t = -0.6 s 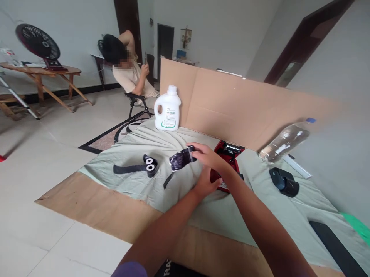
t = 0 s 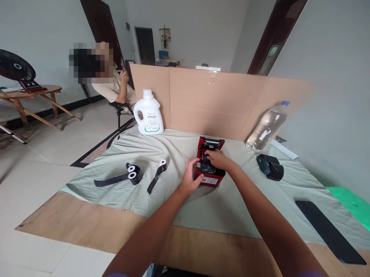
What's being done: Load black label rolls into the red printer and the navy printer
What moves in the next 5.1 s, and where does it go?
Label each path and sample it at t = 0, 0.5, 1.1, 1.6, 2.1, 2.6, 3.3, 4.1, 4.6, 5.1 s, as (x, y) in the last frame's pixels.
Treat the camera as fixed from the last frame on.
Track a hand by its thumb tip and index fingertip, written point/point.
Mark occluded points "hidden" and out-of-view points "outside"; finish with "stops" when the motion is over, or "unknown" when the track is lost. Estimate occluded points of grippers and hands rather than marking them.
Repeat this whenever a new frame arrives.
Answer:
red label printer with black lid: (210, 165) (210, 167) (212, 168) (209, 166) (209, 166) (208, 166) (208, 166) (208, 167) (207, 160) (156, 134)
left hand: (202, 174)/(199, 159) (203, 174)/(208, 166) (215, 164)/(214, 168) (201, 157)/(205, 145) (200, 162)/(201, 147) (201, 158)/(203, 148) (200, 162)/(203, 150) (199, 161)/(198, 155) (196, 159)/(197, 159) unknown
right hand: (208, 157)/(203, 156) (224, 148)/(220, 151) (227, 148)/(224, 149) (222, 162)/(222, 151) (220, 162)/(221, 148) (223, 159)/(221, 149) (221, 163)/(221, 150) (220, 161)/(219, 153) (208, 173)/(217, 154) (154, 140)/(165, 124)

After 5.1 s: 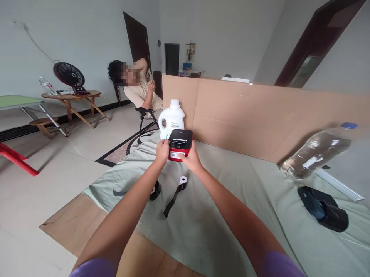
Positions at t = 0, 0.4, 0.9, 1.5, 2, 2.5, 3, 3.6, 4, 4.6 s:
red label printer with black lid: (180, 145) (173, 148) stops
navy label printer: (323, 209) (323, 209) (323, 209) (321, 208) (316, 206) (237, 188) stops
right hand: (177, 153)/(189, 136) (171, 154)/(184, 141) (253, 194)/(249, 185) (327, 206)/(345, 210) (301, 197)/(317, 194) (227, 185)/(238, 176) (240, 175)/(241, 168) (249, 179)/(243, 173) stops

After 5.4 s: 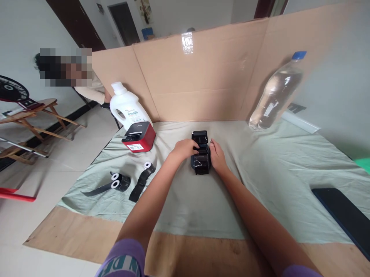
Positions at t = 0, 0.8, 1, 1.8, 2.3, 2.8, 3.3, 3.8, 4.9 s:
black label roll: (149, 168) (149, 168) (149, 168) (149, 168) (152, 164) (195, 145) (199, 147) (199, 148) (199, 153)
black label roll: (200, 152) (122, 163) (112, 178) (124, 191) stops
left hand: (198, 153)/(199, 150) (129, 162)/(123, 158) (116, 177)/(110, 176) (123, 192)/(116, 193) (157, 162)/(156, 156) (195, 150)/(188, 140) (200, 163)/(199, 158) (202, 165)/(203, 162) (202, 173)/(204, 173)
right hand: (211, 143)/(209, 138) (219, 141)/(215, 141) (218, 141)/(215, 141) (218, 142)/(215, 143) (217, 142)/(214, 142) (200, 147)/(197, 141) (205, 146)/(202, 142) (204, 148)/(202, 144) (204, 143)/(202, 141)

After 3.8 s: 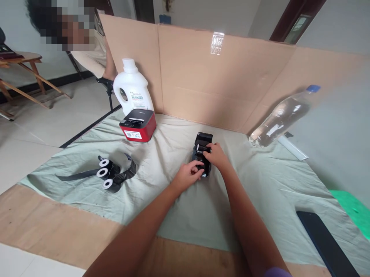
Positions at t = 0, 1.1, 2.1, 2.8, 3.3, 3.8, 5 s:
left hand: (204, 170)/(204, 166) (201, 178)/(203, 177) (189, 160)/(193, 154) (189, 160)/(194, 153) (189, 160)/(195, 153) (192, 160)/(195, 151) (190, 160)/(192, 149)

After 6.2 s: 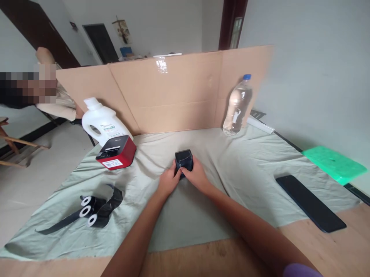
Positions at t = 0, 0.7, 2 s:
navy label printer: (184, 162) (247, 142) (234, 143)
left hand: (181, 167)/(177, 159) (246, 145)/(238, 140) (103, 152)/(111, 150)
right hand: (184, 168)/(185, 159) (254, 136)/(249, 140) (107, 164)/(115, 143)

